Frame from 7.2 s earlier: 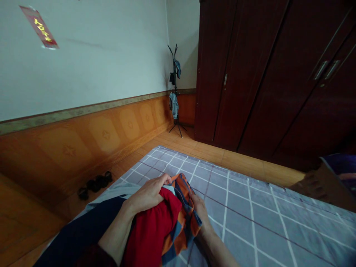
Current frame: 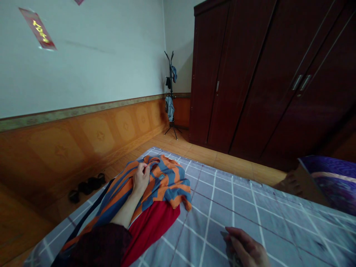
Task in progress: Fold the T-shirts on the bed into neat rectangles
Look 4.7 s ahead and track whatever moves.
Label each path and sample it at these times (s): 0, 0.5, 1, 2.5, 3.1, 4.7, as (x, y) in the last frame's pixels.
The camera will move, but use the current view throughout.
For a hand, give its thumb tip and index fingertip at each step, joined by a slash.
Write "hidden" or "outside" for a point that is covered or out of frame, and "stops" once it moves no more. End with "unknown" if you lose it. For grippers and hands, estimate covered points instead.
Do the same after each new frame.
orange and blue striped T-shirt: (152, 188) (154, 188) (156, 190) (174, 197) (195, 230) (195, 209)
left hand: (148, 167)/(148, 168) (147, 165)/(147, 167) (159, 173)/(161, 171) (195, 121)/(190, 121) (178, 179)/(179, 172) (186, 164)/(174, 165)
right hand: (228, 235)/(224, 232) (188, 194)/(187, 189) (194, 184)/(192, 190) (231, 184)/(229, 189) (260, 197)/(251, 198) (278, 195)/(277, 200)

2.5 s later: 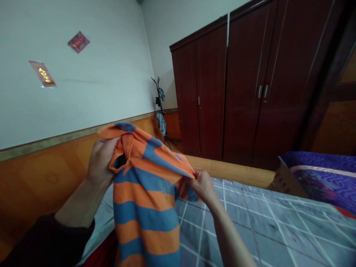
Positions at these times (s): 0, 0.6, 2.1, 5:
orange and blue striped T-shirt: (147, 199) (164, 228) (166, 209) (226, 158)
left hand: (126, 132)/(126, 132) (143, 178)/(146, 173) (138, 162)/(130, 164) (70, 114)/(95, 118)
right hand: (187, 178)/(186, 182) (194, 181)/(189, 183) (209, 179)/(208, 183) unknown

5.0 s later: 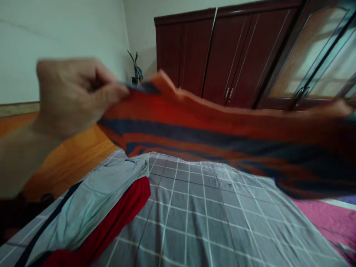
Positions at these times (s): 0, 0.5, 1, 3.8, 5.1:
orange and blue striped T-shirt: (217, 141) (197, 181) (182, 212) (179, 194) (178, 196)
red T-shirt: (114, 221) (98, 241) (102, 218) (130, 179) (130, 179)
pale blue T-shirt: (92, 202) (92, 202) (99, 182) (106, 179) (106, 179)
left hand: (108, 88)/(110, 94) (132, 203)/(145, 193) (122, 177)/(128, 178) (152, 159)/(149, 159) (150, 157)/(149, 160)

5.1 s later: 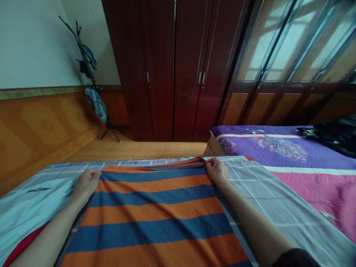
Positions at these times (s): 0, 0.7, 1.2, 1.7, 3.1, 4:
orange and blue striped T-shirt: (155, 219) (161, 218) (160, 218) (162, 215) (164, 217) (161, 216)
left hand: (102, 171)/(101, 175) (108, 173)/(109, 173) (105, 175)/(113, 165) (108, 166)/(110, 171) (115, 167)/(117, 164) (129, 181)/(128, 170)
right hand: (208, 162)/(206, 163) (202, 164)/(204, 164) (199, 164)/(198, 161) (203, 160)/(204, 164) (205, 162)/(207, 165) (185, 176)/(186, 165)

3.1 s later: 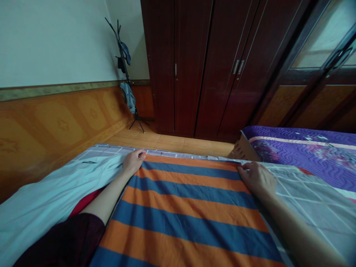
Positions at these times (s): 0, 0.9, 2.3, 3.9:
orange and blue striped T-shirt: (188, 214) (186, 212) (186, 212) outside
left hand: (144, 155)/(145, 153) (156, 171)/(155, 160) (101, 248)/(96, 258) unknown
right hand: (239, 166)/(241, 169) (213, 177)/(215, 165) (218, 177)/(218, 166) unknown

